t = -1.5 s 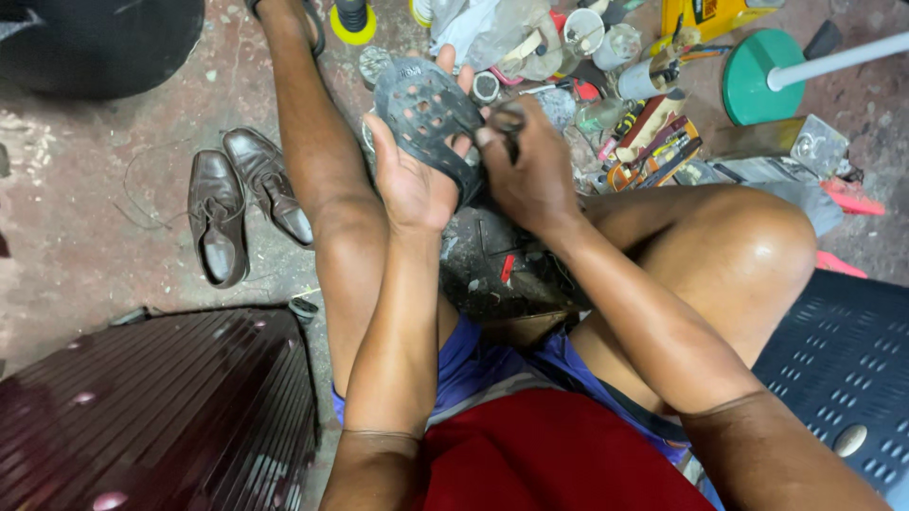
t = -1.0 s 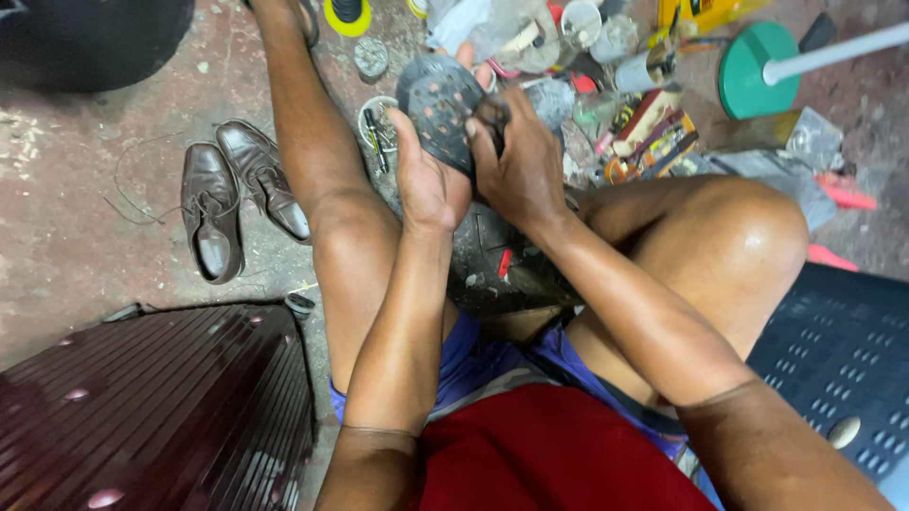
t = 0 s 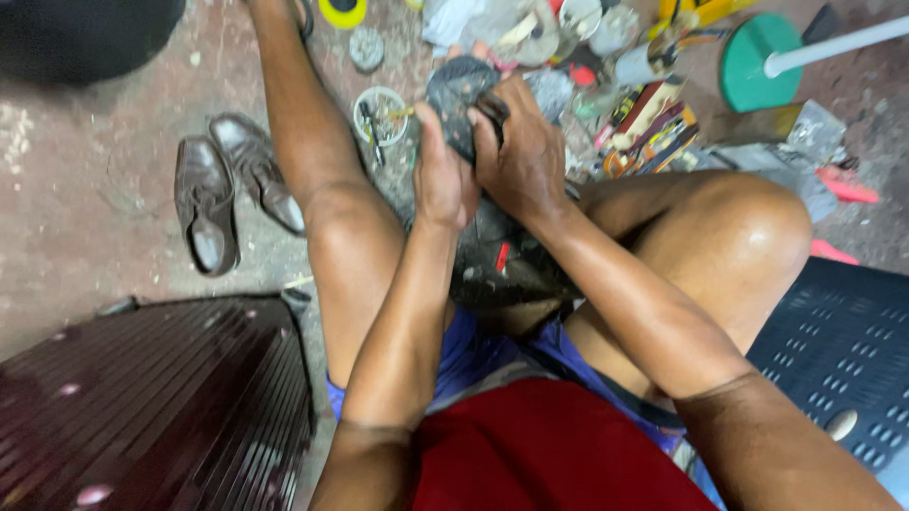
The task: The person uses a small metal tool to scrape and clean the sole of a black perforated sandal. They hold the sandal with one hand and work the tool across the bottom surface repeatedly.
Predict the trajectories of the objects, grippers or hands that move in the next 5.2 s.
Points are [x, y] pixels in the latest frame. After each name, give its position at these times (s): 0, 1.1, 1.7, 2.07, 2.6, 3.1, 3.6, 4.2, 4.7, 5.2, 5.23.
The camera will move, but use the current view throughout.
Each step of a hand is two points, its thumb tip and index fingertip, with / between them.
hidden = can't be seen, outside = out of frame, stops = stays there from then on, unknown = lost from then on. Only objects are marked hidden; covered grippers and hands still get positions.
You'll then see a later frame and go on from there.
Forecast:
black perforated sandal piece: [459, 102] [465, 123] [465, 126] [467, 127] [472, 131] [473, 129] [469, 132] [468, 120] [475, 127] stops
small metal scraping tool: [490, 112] [492, 138] [488, 153] [493, 141] [502, 134] [499, 140] [495, 149] [498, 133] [501, 140] [507, 137] [506, 130]
left hand: [410, 107]/[450, 54] [422, 101]/[473, 77] [427, 99]/[475, 75] [432, 108]/[474, 98] [438, 109]/[480, 100] [440, 108]/[480, 89] [434, 102]/[479, 81] [429, 104]/[482, 77] [441, 109]/[481, 83] [442, 113]/[480, 94] [442, 112]/[482, 94]
right hand: [473, 118]/[479, 102] [489, 142]/[486, 130] [491, 151]/[487, 134] [494, 151]/[489, 133] [500, 144]/[493, 129] [499, 149]/[492, 132] [497, 151]/[490, 131] [492, 151]/[492, 136] [499, 151]/[497, 135] stops

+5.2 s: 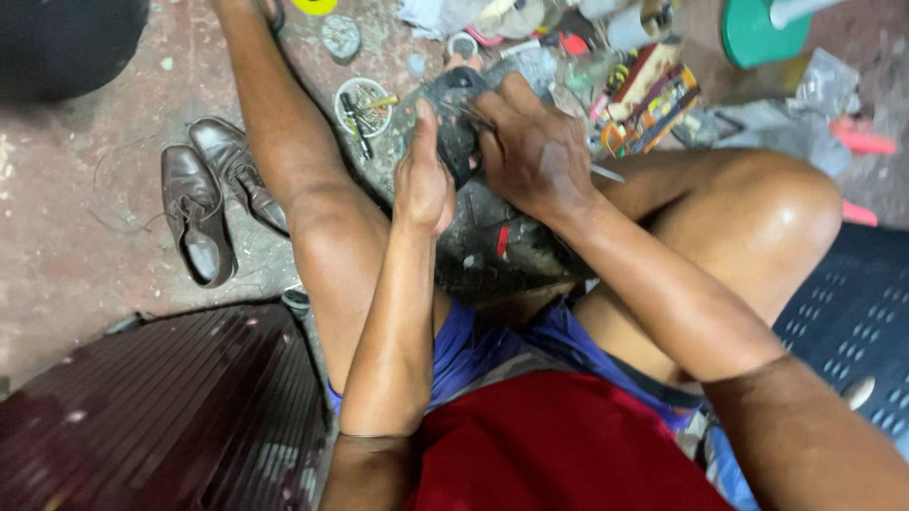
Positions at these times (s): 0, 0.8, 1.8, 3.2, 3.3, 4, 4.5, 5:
black perforated sandal piece: [456, 121] [443, 122] [437, 118] [427, 120] [429, 122] [497, 161] [468, 187] [414, 196]
small metal scraping tool: [483, 124] [480, 118] [468, 147] [463, 145] [472, 153] [557, 215] [547, 209] [484, 249]
left hand: [417, 109]/[458, 86] [395, 107]/[442, 64] [381, 97]/[437, 49] [376, 109]/[417, 51] [372, 110]/[414, 42] [418, 163]/[487, 37] [390, 191]/[452, 70] [318, 225]/[395, 104]
right hand: [480, 145]/[475, 124] [473, 126]/[479, 113] [464, 151]/[460, 132] [453, 160]/[460, 140] [460, 162]/[469, 144] [536, 220]/[548, 207] [515, 220]/[524, 205] [445, 258]/[475, 246]

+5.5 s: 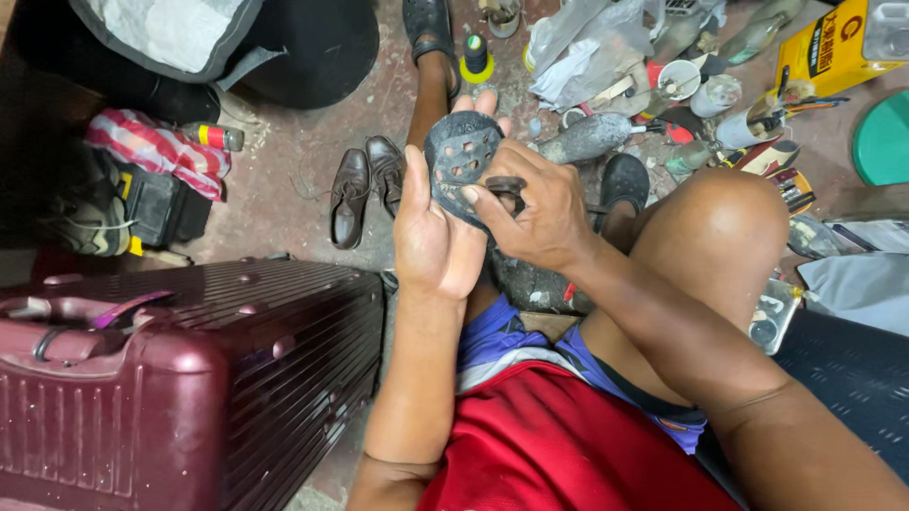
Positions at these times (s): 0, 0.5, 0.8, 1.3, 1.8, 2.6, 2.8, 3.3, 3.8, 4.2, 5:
black perforated sandal piece: [462, 162] [469, 151] [474, 147] [476, 152] [474, 150] [469, 150] [465, 147] [464, 145] [462, 151] [467, 152] [481, 162]
small metal scraping tool: [501, 189] [503, 192] [512, 180] [516, 186] [517, 185] [505, 182] [520, 171] [502, 180] [524, 168] [508, 190] [550, 146]
left hand: [406, 148]/[466, 99] [405, 130]/[472, 82] [411, 134]/[473, 84] [415, 132]/[474, 86] [411, 132]/[474, 85] [402, 138]/[459, 88] [392, 145]/[450, 87] [404, 139]/[458, 83] [395, 132]/[460, 80] [399, 127]/[461, 74] [407, 148]/[473, 91]
right hand: [471, 189]/[492, 185] [478, 190]/[496, 187] [483, 180]/[495, 173] [485, 179]/[500, 174] [485, 188]/[505, 184] [481, 176]/[502, 170] [486, 174]/[505, 173] [486, 180]/[495, 166] [496, 171]/[517, 165] [488, 195]/[500, 180] [518, 142]/[541, 148]

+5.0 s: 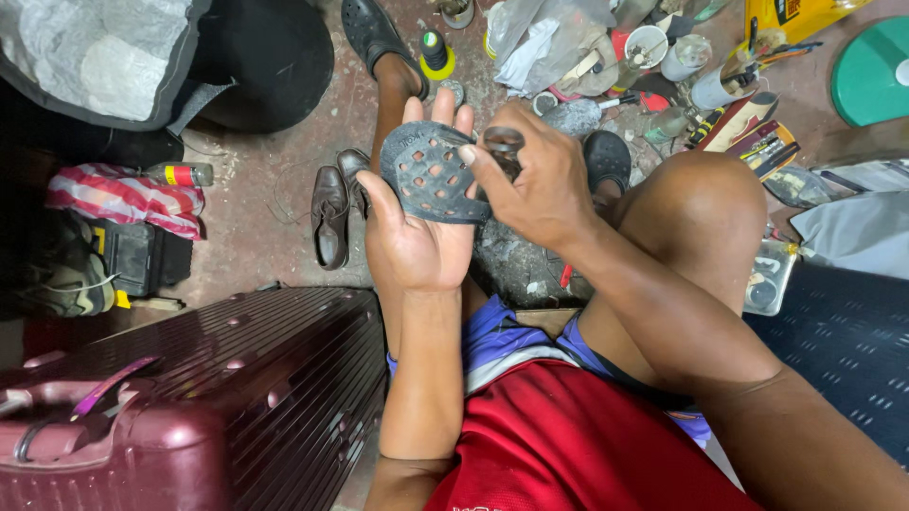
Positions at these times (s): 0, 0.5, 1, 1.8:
black perforated sandal piece: [435, 172] [438, 172] [434, 186] [443, 193]
small metal scraping tool: [501, 146] [499, 153] [475, 175] [489, 174]
left hand: [354, 171]/[416, 99] [365, 172]/[419, 102] [378, 169]/[437, 124] [383, 163]/[449, 126]
right hand: [467, 147]/[493, 149] [464, 155]/[488, 151] [457, 176]/[471, 169] [464, 172]/[481, 173]

